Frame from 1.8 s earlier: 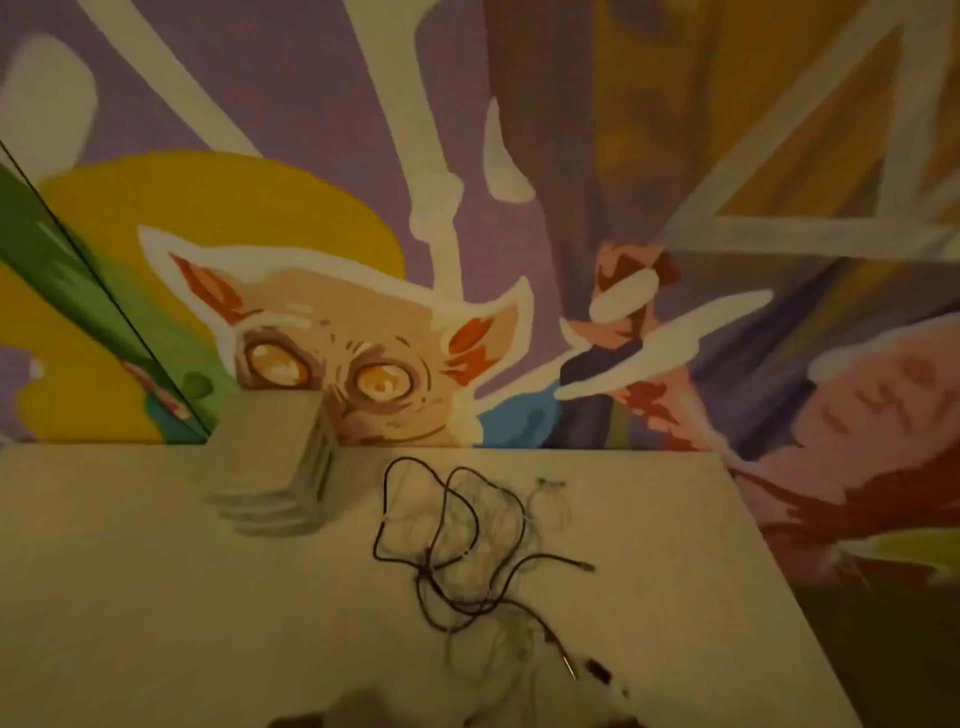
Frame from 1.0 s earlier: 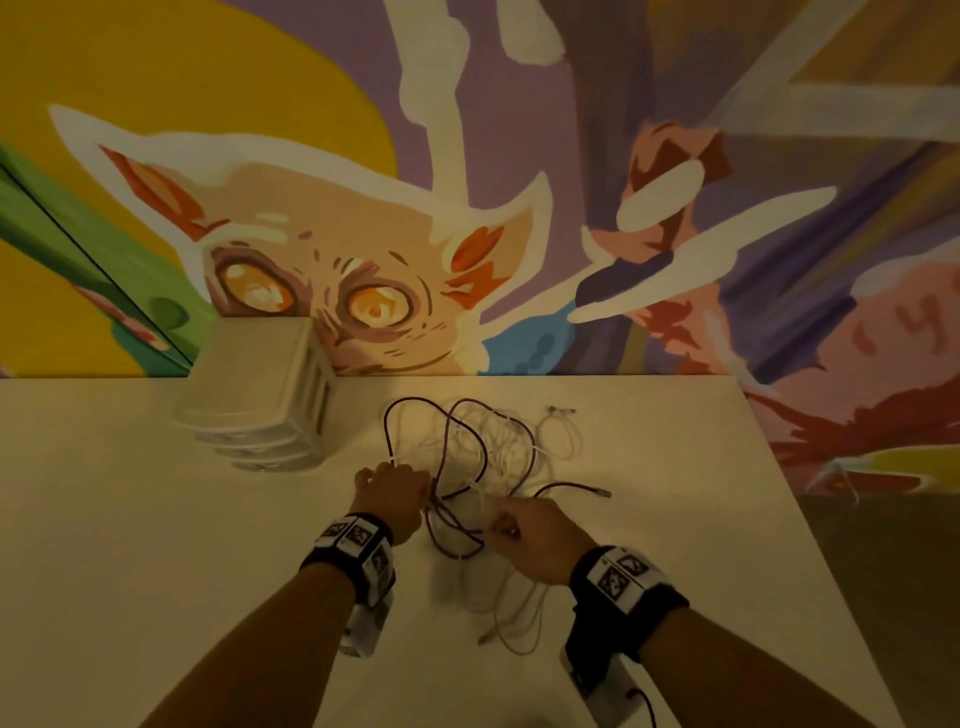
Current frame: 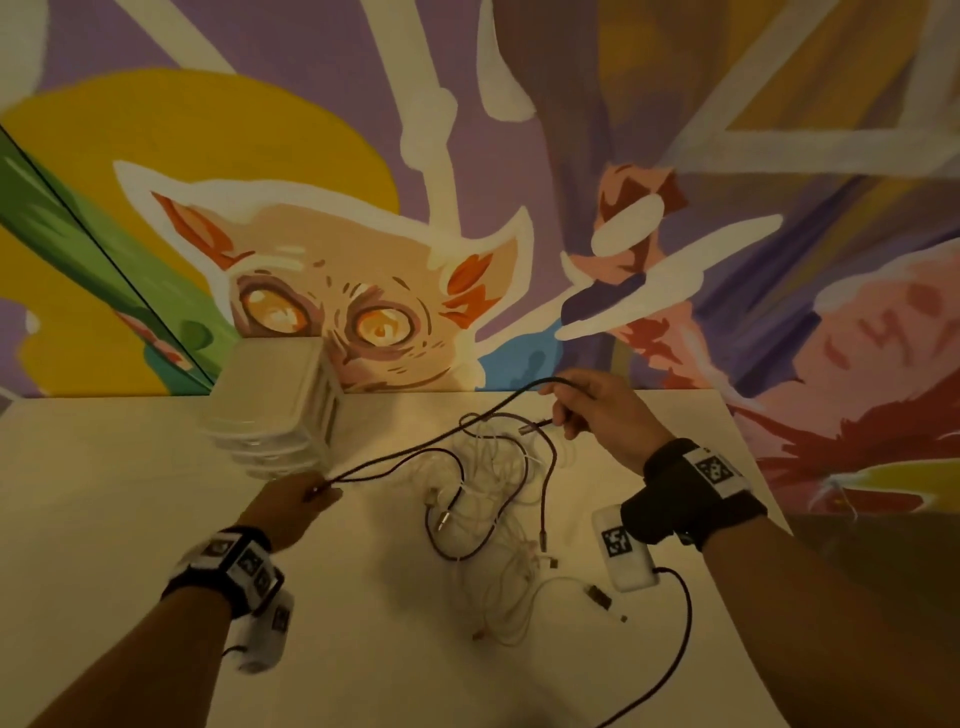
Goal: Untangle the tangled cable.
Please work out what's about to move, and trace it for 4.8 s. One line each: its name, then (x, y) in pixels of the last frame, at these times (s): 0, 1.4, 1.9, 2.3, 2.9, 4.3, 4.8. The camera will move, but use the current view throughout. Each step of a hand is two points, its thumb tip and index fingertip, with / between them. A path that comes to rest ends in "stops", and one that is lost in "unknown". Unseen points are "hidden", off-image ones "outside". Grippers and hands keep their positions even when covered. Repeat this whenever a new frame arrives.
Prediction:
bunch of black and white cables: (480, 488) (487, 505) (481, 494) (472, 515) (463, 489) (486, 529) (483, 529)
left hand: (334, 489)/(323, 510) (493, 425)/(481, 428) (428, 436)/(445, 441) (400, 408)/(419, 420) (367, 498)/(383, 512) (90, 174)/(116, 188) (474, 402)/(454, 421)
right hand: (560, 384)/(542, 392) (532, 422)/(578, 356) (461, 554)/(463, 568) (462, 653)/(474, 658) (445, 577)/(442, 543) (513, 491)/(520, 513) (464, 447)/(451, 428)

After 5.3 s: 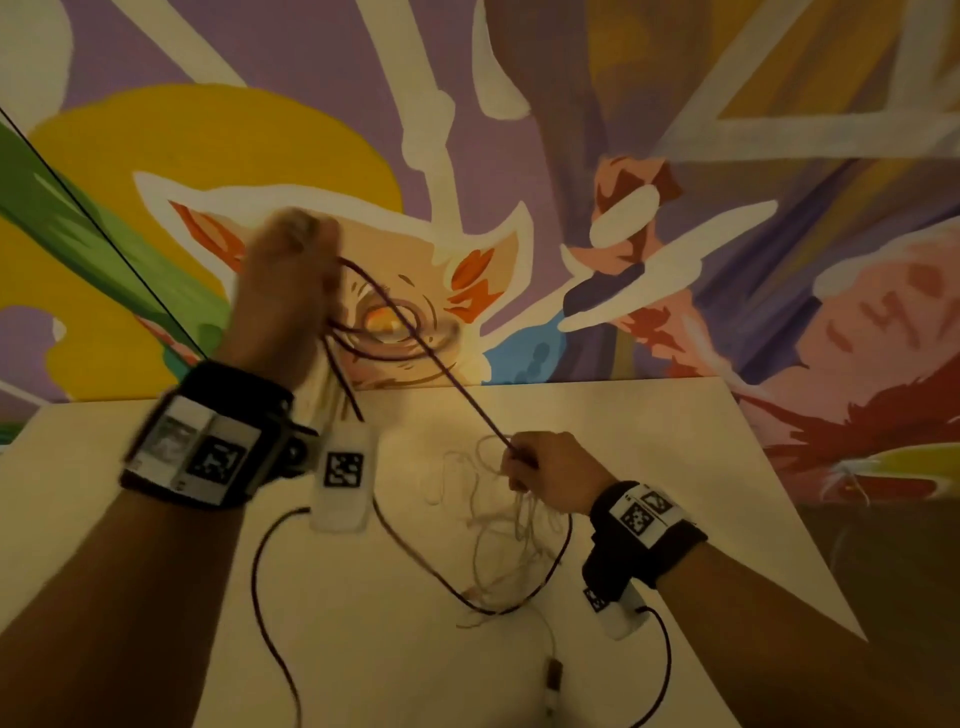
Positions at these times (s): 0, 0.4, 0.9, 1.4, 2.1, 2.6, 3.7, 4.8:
bunch of black and white cables: (487, 495) (491, 480) (494, 505) (503, 508) (506, 511) (514, 501) (526, 500) (476, 491)
left hand: (330, 229)/(320, 255) (325, 329)/(312, 331) (423, 325)/(419, 335) (378, 344)/(371, 354) (383, 455)/(393, 465) (396, 472)/(406, 484) (441, 510)/(440, 521) (256, 198)/(277, 242)
right hand: (506, 458)/(509, 468) (514, 377)/(498, 383) (504, 453)/(500, 444) (529, 390)/(524, 391) (525, 609)/(515, 588) (600, 527)/(586, 520) (529, 580)/(526, 581) (526, 477)/(527, 488)

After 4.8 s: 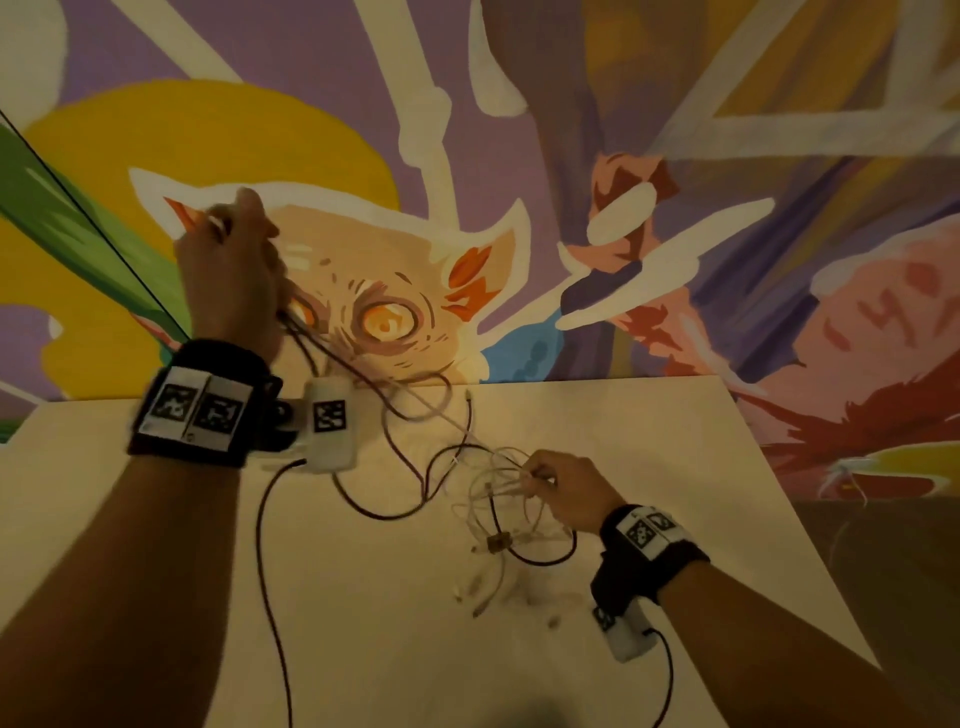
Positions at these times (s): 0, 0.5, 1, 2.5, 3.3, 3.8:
bunch of black and white cables: (473, 488) (478, 462) (505, 495) (477, 513) (486, 503) (472, 495)
left hand: (250, 194)/(272, 238) (445, 345)/(426, 364) (393, 232)/(380, 276) (380, 375)/(368, 371) (379, 428)/(376, 446) (423, 404)/(421, 422)
right hand: (522, 475)/(524, 486) (500, 436)/(505, 429) (521, 461)/(532, 415) (513, 515)/(519, 519) (487, 566)/(493, 565) (494, 422)/(483, 420)

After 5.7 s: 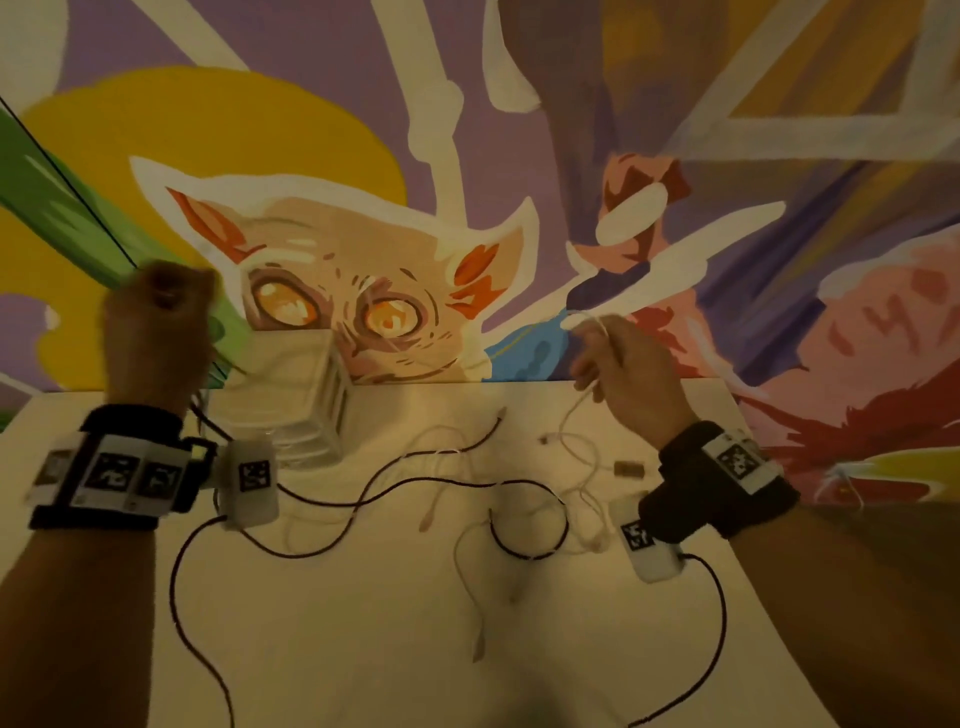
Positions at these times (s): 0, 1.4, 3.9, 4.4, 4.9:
bunch of black and white cables: (487, 488) (477, 499) (474, 223) (476, 349) (479, 464)
left hand: (207, 269)/(202, 296) (378, 428)/(378, 444) unknown
right hand: (587, 333)/(569, 341) (567, 469)/(565, 471) (580, 221)/(568, 227) unknown

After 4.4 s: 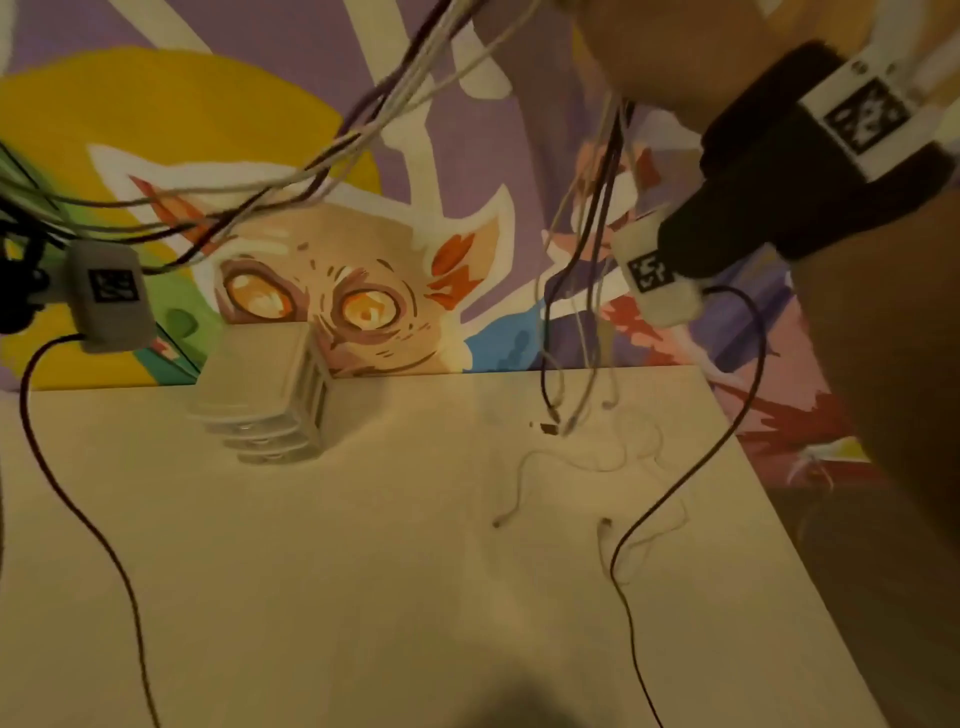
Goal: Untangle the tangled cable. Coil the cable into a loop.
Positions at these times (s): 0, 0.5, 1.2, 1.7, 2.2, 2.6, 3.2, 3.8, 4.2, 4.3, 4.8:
bunch of black and white cables: (450, 336) (455, 451) (500, 489) (493, 474) (445, 433) (488, 457) (464, 322) (448, 363) (445, 367) (446, 371) (432, 360)

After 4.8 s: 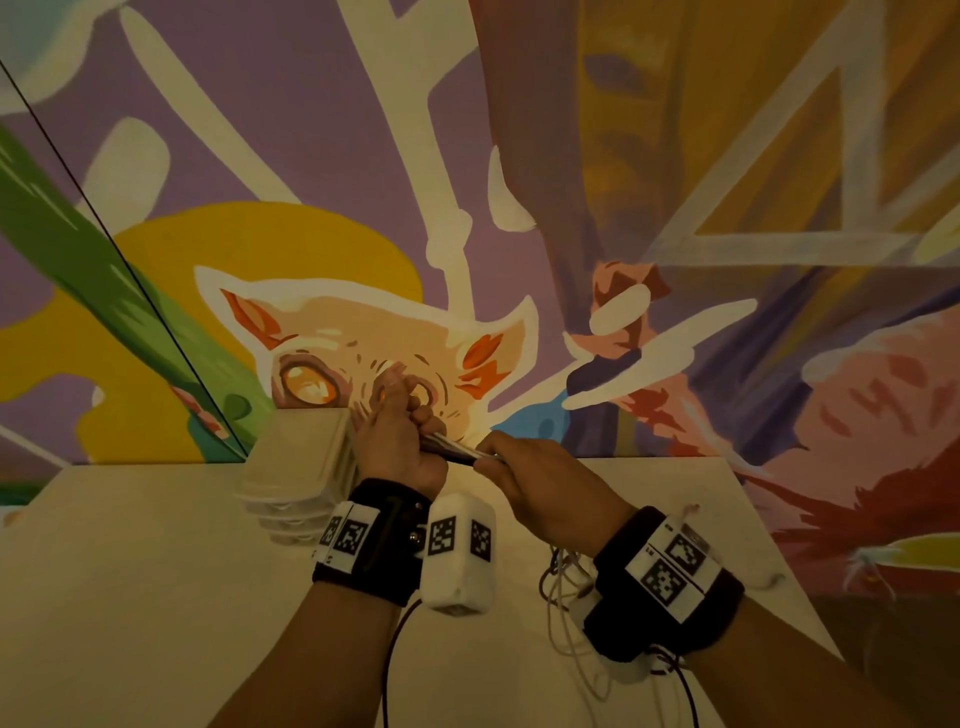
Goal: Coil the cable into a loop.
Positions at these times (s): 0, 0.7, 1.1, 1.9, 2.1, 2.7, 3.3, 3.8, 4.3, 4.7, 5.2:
bunch of black and white cables: (465, 453) (581, 534) (621, 525) (493, 406) (481, 421) (471, 425) (484, 426) (501, 419) (488, 427) (486, 445) (451, 362)
left hand: (389, 374)/(410, 370) (455, 400)/(457, 392) (506, 448)/(491, 461) (511, 385)/(521, 377) (497, 382)/(511, 357) (389, 367)/(413, 383) (474, 399)/(496, 407) (499, 418)/(518, 401) (475, 393)/(502, 417) (500, 399)/(514, 391) (322, 285)/(345, 288)
right hand: (473, 458)/(480, 467) (489, 448)/(491, 470) (503, 423)/(501, 406) (498, 440)/(499, 431) (505, 429)/(508, 426) (521, 447)/(525, 437) (505, 414)/(480, 386) (516, 398)/(510, 381) (523, 407)/(525, 401) (498, 442)/(502, 438) (592, 418)/(595, 406)

